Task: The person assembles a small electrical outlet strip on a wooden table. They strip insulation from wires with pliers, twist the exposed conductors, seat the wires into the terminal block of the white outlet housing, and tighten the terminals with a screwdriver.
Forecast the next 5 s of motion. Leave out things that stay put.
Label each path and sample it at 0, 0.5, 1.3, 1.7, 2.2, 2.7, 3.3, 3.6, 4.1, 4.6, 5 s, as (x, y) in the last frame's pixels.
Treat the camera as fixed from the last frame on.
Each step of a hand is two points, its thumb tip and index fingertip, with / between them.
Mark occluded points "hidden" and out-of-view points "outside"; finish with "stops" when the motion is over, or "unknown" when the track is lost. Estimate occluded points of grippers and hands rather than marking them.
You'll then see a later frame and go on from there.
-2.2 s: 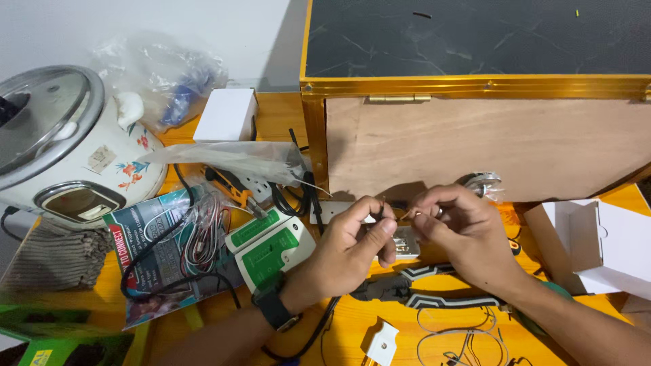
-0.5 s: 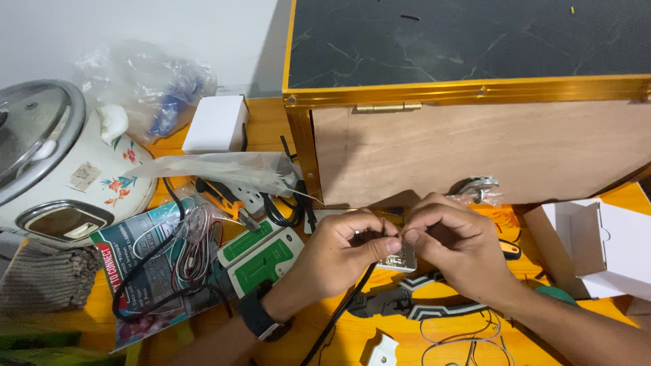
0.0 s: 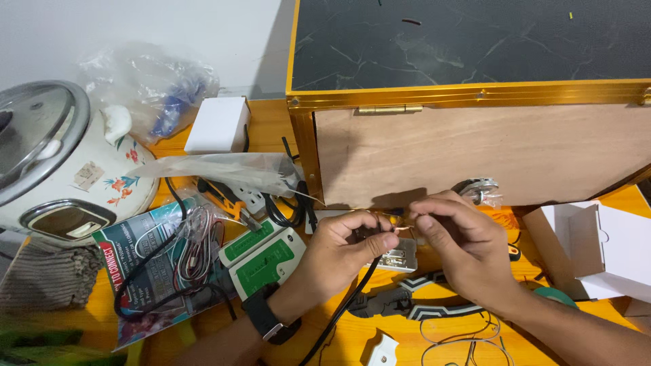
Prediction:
black power cable with stripped ends: (356, 291) (356, 290) (351, 294) (341, 292) (343, 293) (346, 298) (308, 343) (399, 254) (304, 336) (394, 235) (399, 242)
left hand: (391, 240)/(394, 237) (388, 238)/(394, 235) (394, 245)/(399, 238) (396, 252)/(398, 245) (397, 251)/(405, 250) (391, 245)/(405, 248) (411, 257)/(406, 249) (394, 255)/(396, 254) (397, 249)/(390, 236) (388, 240)/(385, 236) (398, 247)/(393, 239)
right hand: (420, 224)/(413, 211) (424, 221)/(422, 212) (411, 237)/(417, 211) (409, 245)/(405, 232) (412, 252)/(410, 248) (426, 269)/(403, 253) (425, 261)/(428, 254) (420, 254)/(413, 244) (419, 262)/(411, 239) (413, 261)/(419, 225) (416, 253)/(412, 236)

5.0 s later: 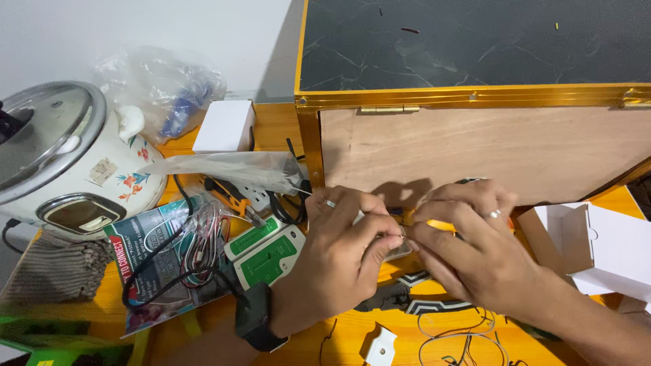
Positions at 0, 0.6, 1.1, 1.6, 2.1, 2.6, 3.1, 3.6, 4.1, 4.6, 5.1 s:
black power cable with stripped ends: (399, 237) (403, 236) (403, 230) (322, 303) (325, 303) (327, 306) (330, 309) (329, 318) stops
left hand: (398, 242)/(394, 234) (396, 238)/(394, 234) (401, 244)/(396, 232) (382, 226)/(384, 217) (380, 226)/(386, 215) (392, 231)/(394, 195) (395, 236)/(389, 199) (407, 250)/(394, 213) (409, 252)/(399, 216) (408, 252)/(401, 217) (409, 249)/(392, 225)
right hand: (414, 249)/(411, 232) (425, 253)/(426, 228) (412, 229)/(414, 232) (435, 252)/(403, 234) (418, 243)/(401, 220) (409, 244)/(391, 223) (410, 246)/(398, 226) (424, 224)/(407, 218) (413, 234)/(409, 230) (414, 233)/(405, 226) (424, 234)/(417, 233)

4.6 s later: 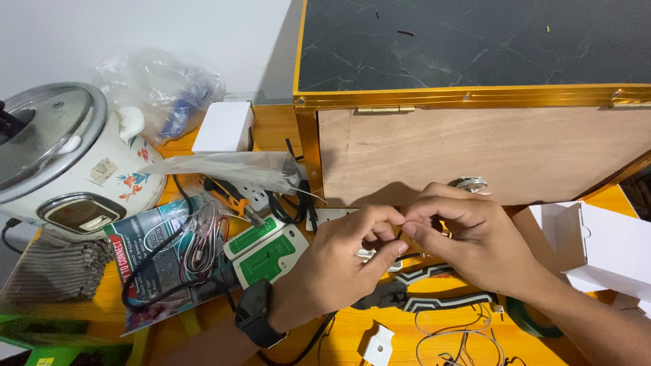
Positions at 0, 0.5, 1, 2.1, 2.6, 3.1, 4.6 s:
black power cable with stripped ends: (329, 321) (329, 320) (321, 319) (314, 323) (317, 315) (314, 321) (300, 324)
left hand: (404, 251)/(397, 217) (405, 248)/(388, 224) (404, 244)/(392, 225) (405, 252)/(402, 235) (403, 241)/(406, 229) (400, 248)/(410, 244) (388, 229)/(383, 223)
right hand: (410, 233)/(401, 226) (420, 233)/(413, 233) (430, 218)/(414, 203) (416, 242)/(399, 217) (434, 235)/(418, 233) (420, 252)/(410, 247) (411, 240)/(404, 218)

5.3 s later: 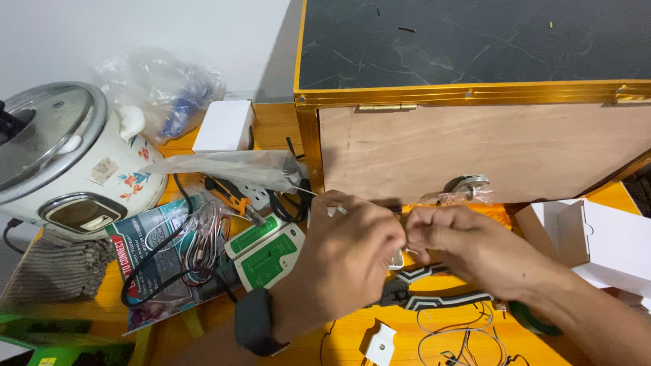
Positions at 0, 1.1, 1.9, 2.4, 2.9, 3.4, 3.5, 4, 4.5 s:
black power cable with stripped ends: (401, 244) (390, 220) (398, 238) (300, 334) (308, 324) (308, 317) (310, 317) (307, 311) (321, 294)
left hand: (396, 241)/(395, 236) (390, 224)/(383, 218) (388, 243)/(390, 232) (391, 229)/(383, 224) (386, 217)/(380, 211) (397, 230)/(393, 211) (395, 231)/(385, 207) (386, 213)/(371, 190) (369, 203)/(370, 192)
right hand: (411, 236)/(407, 245) (413, 233)/(409, 217) (411, 229)/(402, 238) (409, 237)/(407, 219) (422, 229)/(417, 211) (420, 237)/(415, 220) (417, 234)/(417, 221) (412, 245)/(415, 232) (446, 315)/(430, 284)

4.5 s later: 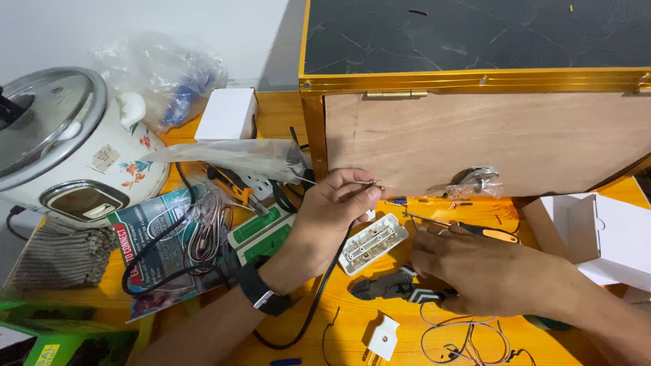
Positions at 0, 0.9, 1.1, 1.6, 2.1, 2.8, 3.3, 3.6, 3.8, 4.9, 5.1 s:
black and grey pliers: (412, 287) (444, 225) (443, 221) (429, 223) (427, 222) (436, 221) (431, 229) stops
right hand: (450, 306)/(434, 275) (447, 256)/(458, 256) (447, 256)/(447, 244) (449, 255)/(436, 239) (434, 253)/(431, 226) (431, 254)/(438, 240) (435, 258)/(431, 243) (433, 259)/(428, 235) (433, 258)/(430, 234) stops

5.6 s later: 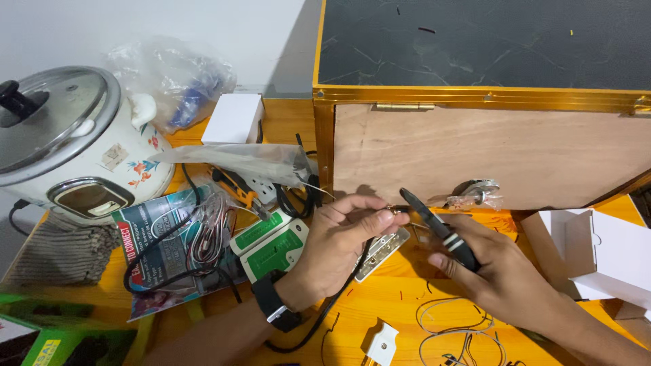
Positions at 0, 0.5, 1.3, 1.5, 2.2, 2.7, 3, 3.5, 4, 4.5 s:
black power cable with stripped ends: (333, 302) (332, 297) (324, 304) (324, 304) (321, 305) (324, 304) (329, 294) (327, 295) (330, 293) (313, 297)
black and grey pliers: (445, 234) (443, 241) (443, 240) (443, 240) (443, 242) (443, 242) (452, 234) (442, 285) (428, 283) (413, 286)
white outlet housing: (378, 251) (378, 251) (378, 251) (378, 251) (378, 251) (378, 251) (378, 251) (378, 251) (378, 251) (364, 249)
left hand: (384, 215)/(388, 209) (382, 217)/(386, 212) (387, 221)/(392, 217) (388, 221)/(392, 216) (387, 221)/(392, 219) (389, 218)/(394, 217) (380, 210)/(387, 208) (375, 205)/(381, 193) (368, 196)/(375, 185) (351, 189)/(359, 176)
right hand: (432, 262)/(434, 239) (439, 267)/(433, 244) (438, 264)/(436, 238) (437, 265)/(436, 239) (438, 269)/(443, 239) (434, 270)/(446, 254) (450, 265)/(456, 246) (458, 317)/(455, 291) (439, 315)/(442, 285) (379, 276)/(369, 236)

